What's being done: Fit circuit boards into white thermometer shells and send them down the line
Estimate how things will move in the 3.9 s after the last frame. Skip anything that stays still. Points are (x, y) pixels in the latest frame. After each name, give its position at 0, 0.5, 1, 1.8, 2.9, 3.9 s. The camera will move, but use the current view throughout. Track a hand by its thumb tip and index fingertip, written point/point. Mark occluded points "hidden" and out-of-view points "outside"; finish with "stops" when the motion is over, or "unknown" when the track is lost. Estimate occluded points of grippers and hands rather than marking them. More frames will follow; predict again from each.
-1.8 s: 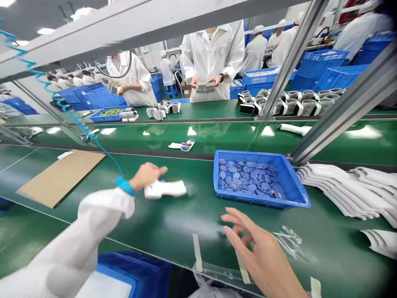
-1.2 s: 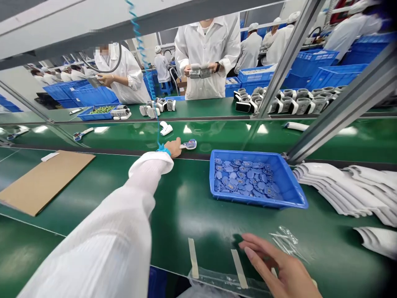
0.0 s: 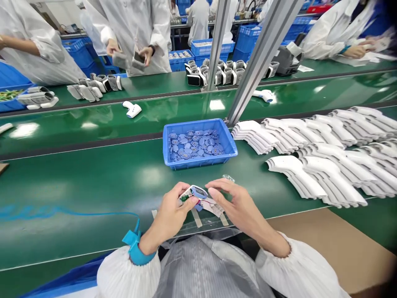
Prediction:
thermometer body with circuit board: (200, 199) (206, 192) (208, 194) (191, 194) (197, 196) (174, 196)
white thermometer shell half: hidden hidden hidden (215, 190) (192, 201) hidden
left hand: (197, 197)/(195, 195) (207, 188)/(201, 185) (206, 188)/(204, 195) (192, 181)/(202, 184) (188, 207)/(187, 189) (180, 210)/(182, 201)
right hand: (212, 190)/(206, 191) (232, 183)/(234, 192) (249, 191)/(247, 196) (229, 193)/(230, 183) (200, 212)/(203, 215) (166, 178)/(176, 201)

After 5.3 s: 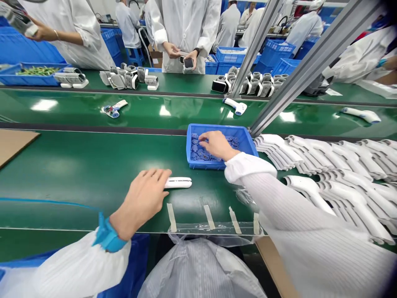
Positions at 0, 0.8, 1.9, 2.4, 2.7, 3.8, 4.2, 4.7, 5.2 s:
thermometer body with circuit board: (176, 182) (203, 169) (224, 206) (190, 193) (185, 195) (203, 121) stops
thermometer body with circuit board: (114, 108) (114, 108) (114, 108) (114, 108) (114, 108) (174, 108) (187, 157) (203, 191) (218, 204)
small blue plastic cap: (202, 140) (205, 162) (190, 193) (176, 184) (170, 180) hidden hidden hidden hidden
left hand: (165, 189)/(168, 180) (200, 178)/(195, 176) (200, 184)/(192, 200) (171, 164)/(172, 182) (186, 183)/(179, 181) (171, 104)/(169, 105) (172, 164)/(174, 158) (189, 189)/(190, 185) (216, 206)/(209, 202)
right hand: (202, 144)/(200, 142) (206, 159)/(201, 156) (207, 206)/(205, 205) (179, 202)/(181, 204) (188, 201)/(183, 207) (229, 199)/(224, 192) (203, 157)/(198, 157) (242, 188)/(244, 194) (227, 207)/(226, 216)

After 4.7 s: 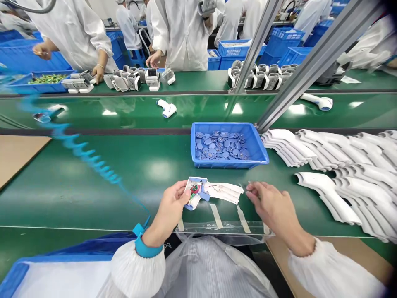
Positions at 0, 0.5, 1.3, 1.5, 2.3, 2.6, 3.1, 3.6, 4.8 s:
thermometer body with circuit board: (210, 191) (223, 205) (219, 195) (215, 194) (212, 210) (198, 200) (200, 202) (201, 204) (191, 175)
white thermometer shell half: hidden hidden (262, 189) (219, 200) (208, 214) hidden hidden hidden hidden
left hand: (195, 188)/(197, 184) (224, 206)/(217, 201) (218, 190)/(218, 192) (221, 196)/(216, 189) (212, 216)/(208, 201) (209, 210)/(207, 199) (204, 208)/(208, 203) (209, 207)/(205, 202) (193, 183)/(191, 178)
right hand: (250, 187)/(253, 193) (236, 207)/(234, 216) (279, 202)/(283, 190) (233, 203)/(234, 192) unknown

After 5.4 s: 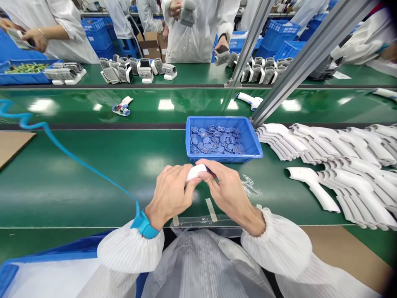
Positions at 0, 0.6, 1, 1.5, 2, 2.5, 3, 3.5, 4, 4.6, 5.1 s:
thermometer body with circuit board: (196, 172) (195, 195) (183, 194) (160, 105) (244, 113) stops
thermometer body with circuit board: (122, 107) (122, 107) (122, 107) (122, 107) (158, 96) (197, 191) (215, 194) (218, 197) (214, 191) (207, 192) (207, 204)
white thermometer shell half: (313, 183) (313, 183) (313, 183) (313, 183) (313, 183) (313, 183) (313, 183) (310, 181) (295, 178) (206, 198) (201, 209)
small blue plastic cap: (207, 169) (174, 184) (167, 172) hidden hidden hidden hidden hidden hidden hidden hidden
left hand: (196, 178)/(194, 175) (183, 177)/(180, 190) (172, 160)/(175, 178) (146, 105)/(143, 122) (154, 101)/(153, 101) (201, 197)/(195, 194) (214, 196)/(205, 186) (210, 189)/(210, 191) (204, 179)/(207, 192) (209, 198)/(203, 183) (193, 212)/(193, 185)
right hand: (202, 172)/(196, 167) (198, 194)/(196, 194) (180, 199)/(184, 200) (216, 193)/(210, 182) (237, 185)/(230, 186) (209, 187)/(204, 187) (243, 183)/(245, 184) (305, 185)/(315, 186) (295, 189)/(305, 184) (207, 205)/(214, 202) (208, 216)/(207, 226)

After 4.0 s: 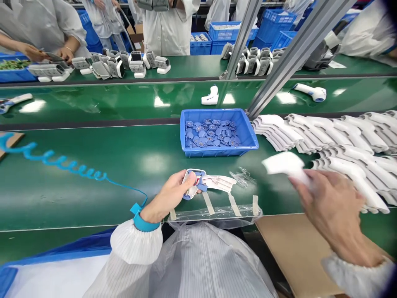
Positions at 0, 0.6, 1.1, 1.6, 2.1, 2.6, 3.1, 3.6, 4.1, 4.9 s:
thermometer body with circuit board: (206, 183) (200, 184) (200, 197) (200, 200) (180, 188) (189, 186) (169, 180) (168, 160) (177, 158) (192, 179)
white thermometer shell half: (288, 166) (200, 192) (196, 202) (195, 205) hidden hidden hidden hidden hidden hidden
small blue plastic cap: hidden hidden hidden hidden hidden hidden hidden (201, 129) (188, 153) (170, 176)
left hand: (198, 172)/(201, 186) (204, 191)/(198, 177) (189, 206)/(188, 179) (187, 205)/(189, 184) (197, 196)/(194, 183) (201, 195)/(195, 191) (169, 191)/(165, 186) (171, 169)/(166, 168) (185, 165)/(183, 156) (178, 163)/(177, 180)
right hand: (289, 177)/(298, 172) (202, 198)/(210, 195) (202, 209)/(203, 218) (202, 216)/(196, 220) (179, 166)/(189, 181) (191, 155)/(199, 178) (198, 137)/(197, 144) (202, 131)/(199, 128) (191, 152)/(181, 148) (194, 184)/(192, 182)

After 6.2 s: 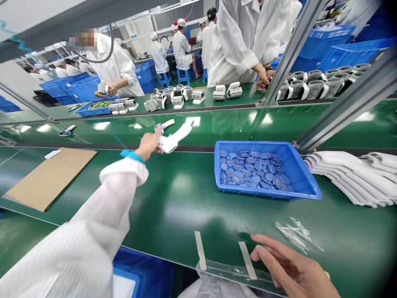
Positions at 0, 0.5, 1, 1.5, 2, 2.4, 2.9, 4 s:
thermometer body with circuit board: (176, 137) (201, 127) stops
thermometer body with circuit board: (164, 125) (169, 128) (238, 234) (255, 246) (256, 243) (234, 221) (246, 236) (247, 239)
white thermometer shell half: hidden hidden outside outside outside outside outside (253, 258)
left hand: (161, 131)/(161, 145) (165, 132)/(162, 132) (228, 236)/(218, 219) (252, 243)/(251, 232) (243, 238)/(245, 232) (225, 216)/(221, 211) (236, 226)/(225, 214) (249, 245)/(245, 232)

